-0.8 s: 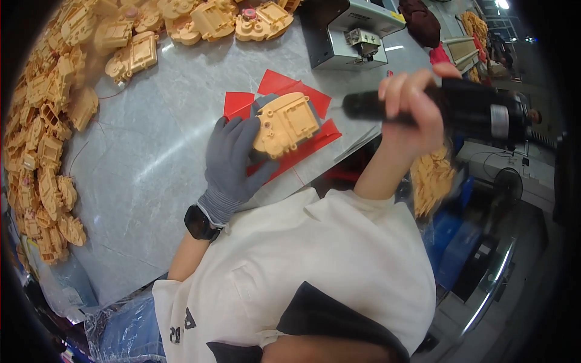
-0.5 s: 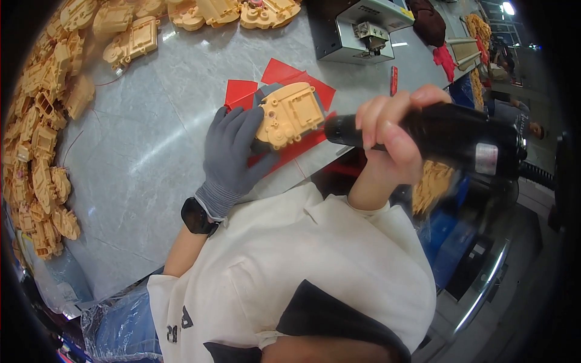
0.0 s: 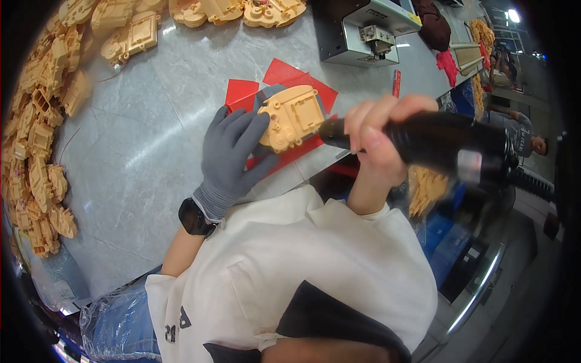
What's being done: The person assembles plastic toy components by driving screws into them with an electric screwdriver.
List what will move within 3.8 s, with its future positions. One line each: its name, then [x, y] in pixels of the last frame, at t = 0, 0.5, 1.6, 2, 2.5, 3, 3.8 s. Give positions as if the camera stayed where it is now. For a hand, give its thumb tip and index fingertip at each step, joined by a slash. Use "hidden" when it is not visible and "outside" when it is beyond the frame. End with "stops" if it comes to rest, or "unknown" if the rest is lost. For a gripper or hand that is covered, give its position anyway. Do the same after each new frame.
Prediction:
black electric screwdriver: [422, 142] [462, 46] [458, 63] [450, 64] [488, 115] [439, 57] [460, 163]
right hand: [367, 136]/[400, 106] [443, 25]/[458, 22] [445, 38]/[458, 34] [444, 40]/[455, 39] [489, 85]/[505, 90] [446, 37]/[452, 34] [424, 165]/[460, 114]

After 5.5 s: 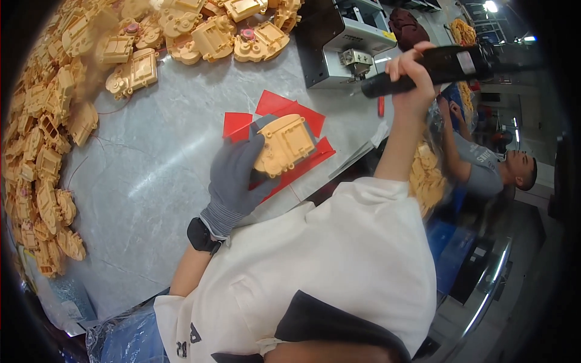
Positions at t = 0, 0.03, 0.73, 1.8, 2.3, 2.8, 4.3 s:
black electric screwdriver: [428, 70] [425, 75] [387, 125] [359, 99] [451, 132] [426, 110] [425, 60]
left hand: [271, 180]/[262, 135] [271, 179]/[261, 135] [274, 178]/[256, 133] [281, 184]/[255, 123] [248, 161]/[227, 125] [66, 227]/[50, 242] [239, 155]/[233, 127]
right hand: [414, 64]/[422, 45] [413, 73]/[422, 50] [341, 138]/[358, 83] [284, 123]/[308, 88] [462, 134]/[475, 108] [439, 113]/[444, 82] [416, 48]/[425, 41]

